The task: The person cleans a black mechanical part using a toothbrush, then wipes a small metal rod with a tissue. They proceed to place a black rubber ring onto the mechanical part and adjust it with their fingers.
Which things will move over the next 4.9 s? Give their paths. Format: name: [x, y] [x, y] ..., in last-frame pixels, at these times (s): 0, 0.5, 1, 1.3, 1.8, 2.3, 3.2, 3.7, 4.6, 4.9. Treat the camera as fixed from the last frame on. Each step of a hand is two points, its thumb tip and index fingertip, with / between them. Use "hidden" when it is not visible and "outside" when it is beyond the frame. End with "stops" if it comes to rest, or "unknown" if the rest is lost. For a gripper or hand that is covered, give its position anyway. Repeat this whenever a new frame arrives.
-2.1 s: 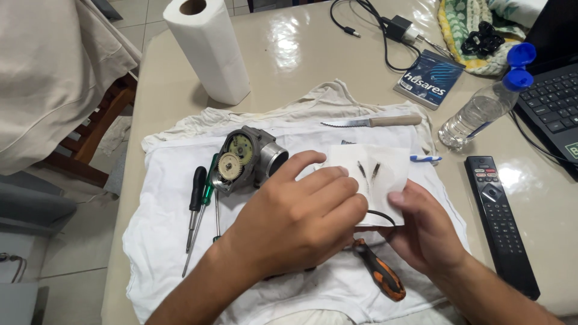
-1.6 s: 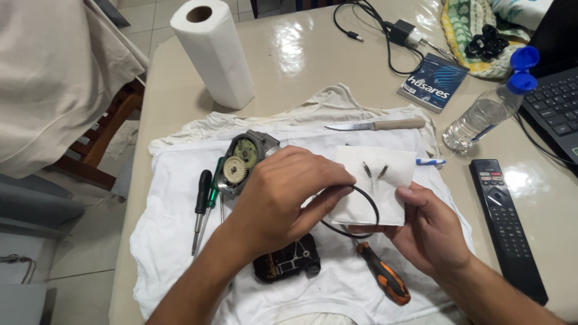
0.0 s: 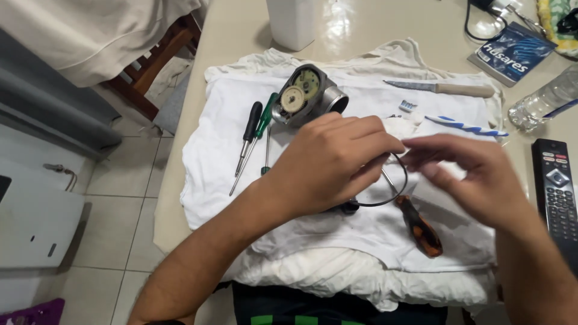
black rubber ring: [377, 177] [370, 170] [326, 190] [321, 192] [321, 193] [321, 194] [321, 195] stops
black plastic sensor cover: [341, 208] [341, 208] [341, 208] [341, 208] [341, 208] [323, 196] stops
left hand: [383, 162]/[399, 147] [343, 163]/[346, 153] [293, 186]/[291, 185] [294, 186]/[295, 187] [295, 182]/[297, 181] [300, 183]/[301, 182] [296, 188]/[306, 180] [299, 190]/[315, 179] [308, 186]/[319, 178] [308, 193]/[321, 178]
right hand: [418, 169]/[408, 144] [398, 158]/[384, 151] [364, 181]/[363, 181] [353, 191]/[348, 180] [353, 183]/[352, 185] [352, 186]/[349, 181] [354, 189]/[347, 180] [354, 188]/[340, 176] stops

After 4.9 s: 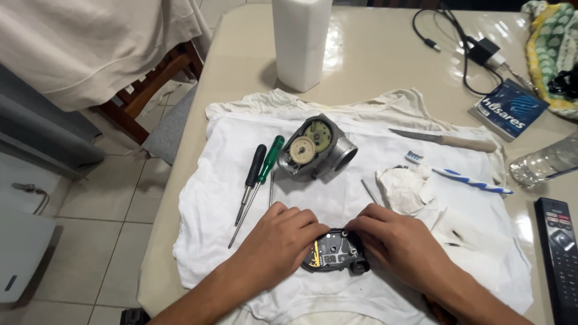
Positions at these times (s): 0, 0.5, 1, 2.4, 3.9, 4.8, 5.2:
black rubber ring: [331, 249] [337, 248] [342, 247] [334, 261] [345, 233] stops
black plastic sensor cover: [333, 251] [336, 251] [338, 252] [334, 266] [345, 236] stops
left hand: [313, 244]/[327, 229] [326, 236]/[330, 229] [339, 230]/[333, 227] [334, 240]/[328, 236] [334, 215]/[342, 202] [338, 211]/[340, 207] [341, 212]/[340, 209]
right hand: [361, 240]/[348, 229] [356, 238]/[347, 229] [357, 238]/[350, 230] [348, 236]/[345, 232] [359, 214]/[356, 204] [363, 213]/[357, 207] [365, 215]/[357, 208]

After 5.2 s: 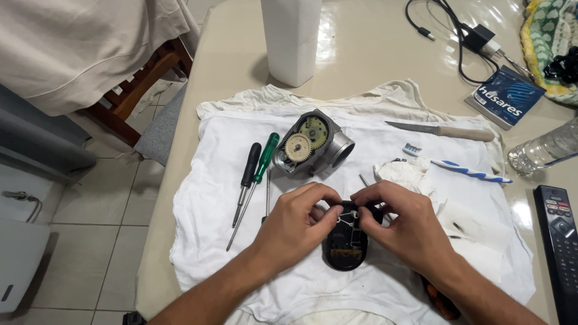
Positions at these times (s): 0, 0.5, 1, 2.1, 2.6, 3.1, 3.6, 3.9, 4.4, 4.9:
left hand: [341, 210]/[339, 207] [344, 208]/[344, 206] [345, 206]/[349, 202] [343, 209]/[344, 207] [343, 210]/[350, 205] [343, 210]/[349, 206] [344, 212]/[348, 206] [346, 209]/[347, 200] [343, 213]/[344, 203] [348, 220]/[346, 208]

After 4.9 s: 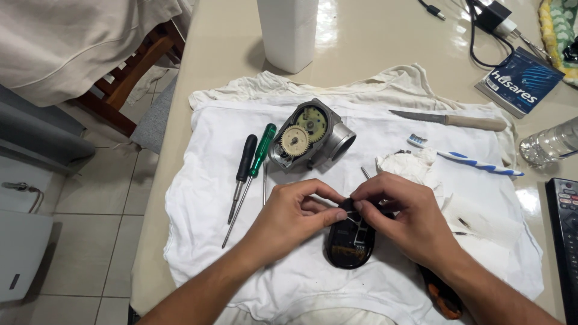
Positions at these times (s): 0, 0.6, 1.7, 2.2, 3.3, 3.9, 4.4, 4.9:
black rubber ring: [349, 233] [330, 230] [321, 231] [322, 230] [323, 234] stops
black plastic sensor cover: [350, 237] [332, 236] [323, 234] [324, 233] [325, 235] stops
left hand: [347, 217]/[345, 204] [327, 216]/[334, 210] [310, 214]/[316, 209] [315, 210]/[328, 202] [315, 215]/[321, 209] [320, 216]/[327, 211] [322, 214]/[326, 209] [327, 212]/[329, 209]
right hand: [360, 205]/[354, 201] [359, 220]/[357, 217] [347, 217]/[343, 208] [356, 214]/[351, 211] [344, 209]/[343, 203] [348, 213]/[337, 209] stops

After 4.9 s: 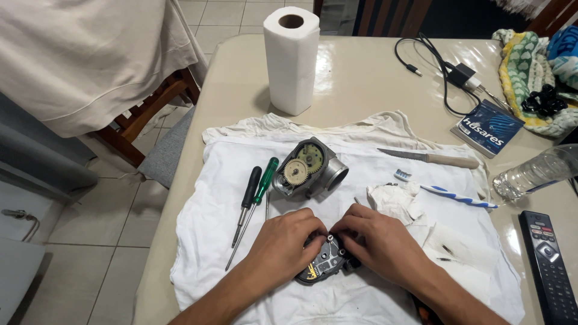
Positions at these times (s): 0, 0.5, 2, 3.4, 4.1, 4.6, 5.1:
right hand: [342, 238]/[332, 235] [348, 238]/[331, 231] [357, 243]/[353, 240] [347, 237]/[358, 247] [351, 242]/[351, 246] [348, 245]/[348, 238] [349, 247]/[344, 243]

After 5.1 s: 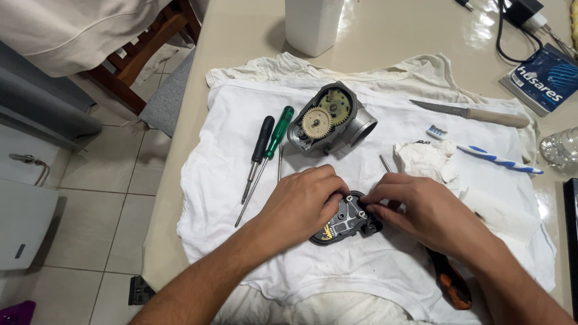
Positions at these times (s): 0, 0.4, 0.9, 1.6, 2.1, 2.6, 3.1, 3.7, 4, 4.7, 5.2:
black rubber ring: [342, 217] [339, 217] [337, 218] [337, 217] [339, 218] [338, 218] [338, 218] [345, 217] [358, 209] [356, 208] [353, 206]
black plastic sensor cover: [343, 219] [341, 219] [340, 219] [339, 218] [341, 219] [340, 219] [340, 219] [347, 219] [360, 217] [358, 214] [355, 214]
left hand: [339, 196]/[344, 193] [336, 197]/[340, 194] [319, 200]/[328, 199] [306, 211]/[330, 204] [307, 223]/[330, 204] [309, 213]/[328, 202] [314, 209]/[328, 203] [340, 227]/[341, 207] [357, 234]/[347, 229] [354, 232]/[344, 228] [346, 230]/[338, 230]

